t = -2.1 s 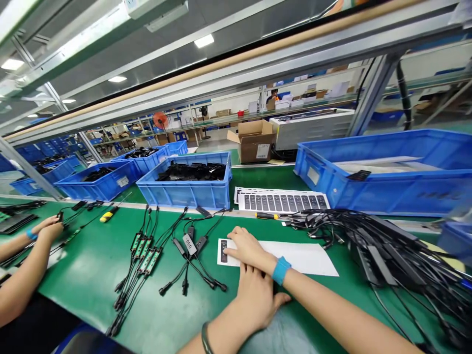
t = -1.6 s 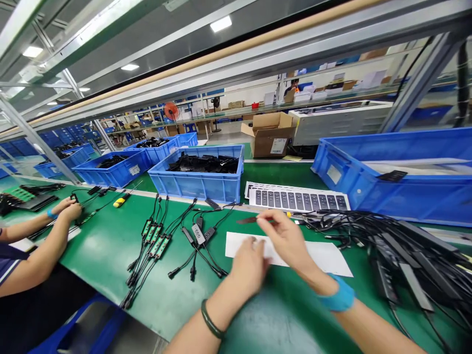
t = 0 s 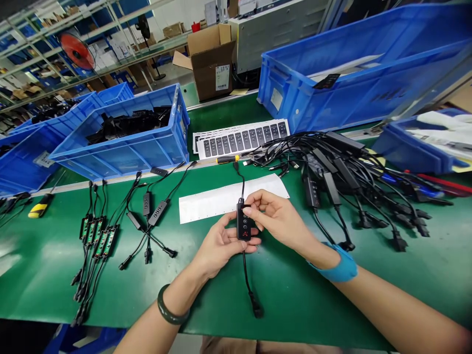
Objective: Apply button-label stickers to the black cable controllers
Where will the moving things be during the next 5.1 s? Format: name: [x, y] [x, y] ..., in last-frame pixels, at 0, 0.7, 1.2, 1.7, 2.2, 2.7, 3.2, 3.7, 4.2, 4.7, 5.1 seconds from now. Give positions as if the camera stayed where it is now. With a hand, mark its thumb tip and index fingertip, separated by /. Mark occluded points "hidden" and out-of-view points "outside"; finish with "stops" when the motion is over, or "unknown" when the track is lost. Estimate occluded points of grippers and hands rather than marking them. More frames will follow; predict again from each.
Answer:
white sticker backing sheet: [231, 199] [231, 199] [231, 199] [231, 199] [231, 199] [224, 200] [232, 87] [363, 53] stops
black cable controller: [243, 221] [244, 223] [244, 222] [244, 220] [240, 223] [266, 200] [293, 177] [333, 190] [262, 260] [262, 256] [263, 255]
black cable controller: hidden hidden hidden hidden hidden hidden hidden hidden [311, 191] [261, 242] [262, 242]
black cable controller: hidden hidden hidden hidden hidden hidden hidden hidden hidden [314, 213] [267, 235]
left hand: [256, 243]/[246, 216] [255, 239]/[247, 216] [257, 238]/[247, 217] [259, 237]/[255, 234] [246, 221]/[249, 226] [259, 255]/[261, 242] [252, 250]/[259, 242] [248, 238]/[256, 232] [253, 249]/[252, 232] [251, 250]/[257, 230] [252, 247]/[261, 216]
right hand: [243, 208]/[246, 207] [242, 209]/[245, 208] [242, 210]/[245, 204] [233, 220]/[237, 211] [235, 213]/[230, 194] [246, 192]/[236, 178] [279, 50]/[263, 58] [275, 192]/[271, 181] [304, 209]/[301, 191] [288, 234]/[269, 228] [269, 234]/[252, 227]

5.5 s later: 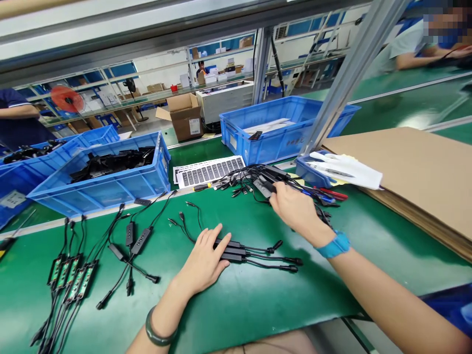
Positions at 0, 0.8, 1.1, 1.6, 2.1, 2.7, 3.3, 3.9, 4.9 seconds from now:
black cable controller: [232, 259] [231, 259] [231, 260] [231, 262] [231, 263] [232, 267] [233, 270] [243, 250] outside
black cable controller: [234, 252] [234, 252] [234, 253] [234, 255] [235, 256] [235, 260] [233, 262] [248, 243] hidden
black cable controller: [231, 244] [230, 245] [230, 246] [230, 248] [230, 249] [231, 252] [231, 255] [253, 238] hidden
large bunch of black cable controllers: hidden [232, 248] [232, 246] [232, 251] [233, 251] [233, 249] [233, 252] [253, 233] outside
left hand: [227, 259]/[233, 234] [226, 261]/[232, 231] [227, 264]/[232, 233] [228, 266]/[231, 235] [228, 268]/[233, 235] [231, 273]/[225, 226] [224, 273]/[224, 229] [229, 266]/[234, 275] outside
right hand: [274, 194]/[273, 192] [247, 207]/[241, 203] [246, 216]/[238, 209] [245, 182]/[243, 173] [245, 215]/[237, 210] [247, 245]/[232, 233] [232, 272]/[228, 228] [263, 216]/[239, 240] outside

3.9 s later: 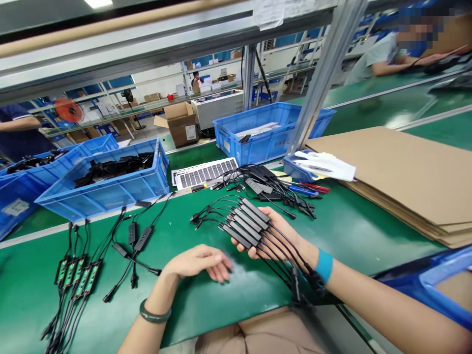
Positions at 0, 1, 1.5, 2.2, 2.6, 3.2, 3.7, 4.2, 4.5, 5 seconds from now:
black cable controller: [237, 237] outside hidden hidden hidden hidden hidden hidden hidden hidden
large bunch of black cable controllers: [246, 224] outside hidden hidden hidden hidden hidden outside stops
small bunch of black cable controllers: hidden hidden hidden [258, 183] [242, 233] [240, 239] [240, 236] [257, 245] outside outside
left hand: [225, 251]/[230, 261] outside [274, 222]/[281, 219] [234, 184]/[237, 181] [240, 240]/[243, 233] [239, 246]/[242, 231] [239, 246]/[234, 219] [248, 245]/[258, 219] [441, 291]/[446, 289] outside
right hand: [255, 209]/[234, 230] outside unknown

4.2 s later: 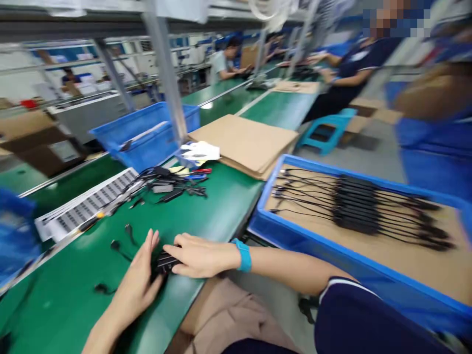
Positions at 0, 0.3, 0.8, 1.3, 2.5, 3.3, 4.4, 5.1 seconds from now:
small bunch of black cable controllers: [167, 262] [323, 220] [370, 233] hidden [366, 237] stops
black cable controller: hidden hidden hidden hidden [346, 197] [362, 243] [362, 248] [362, 248]
left hand: [160, 267]/[158, 235] [258, 226]/[262, 220] [278, 209]/[283, 195] [209, 213]/[210, 196] [185, 216]/[180, 203] [186, 214]/[182, 203] [184, 214]/[180, 203] [185, 216]/[178, 203]
right hand: [174, 272]/[169, 254] [341, 235]/[312, 206] [369, 242]/[357, 216] [277, 205]/[265, 192] [363, 208]/[347, 198] [433, 259]/[408, 249] [413, 239]/[394, 233] [411, 233]/[398, 232]

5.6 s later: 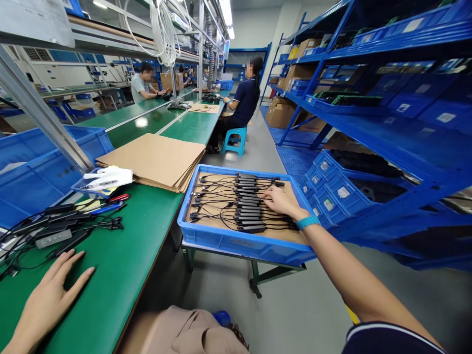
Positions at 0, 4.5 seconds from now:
right hand: [264, 200]/[261, 200] [147, 174]/[140, 172]

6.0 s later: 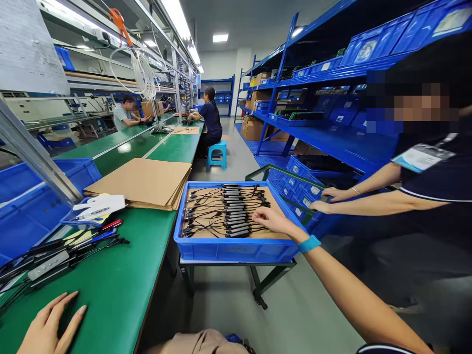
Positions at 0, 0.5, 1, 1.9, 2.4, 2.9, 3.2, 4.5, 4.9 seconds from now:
right hand: [254, 222]/[253, 225] [260, 229]/[255, 231] [261, 228]/[255, 230] [249, 215]/[249, 214] [246, 208]/[245, 204] [244, 203]/[243, 199] [243, 201]/[242, 197] unknown

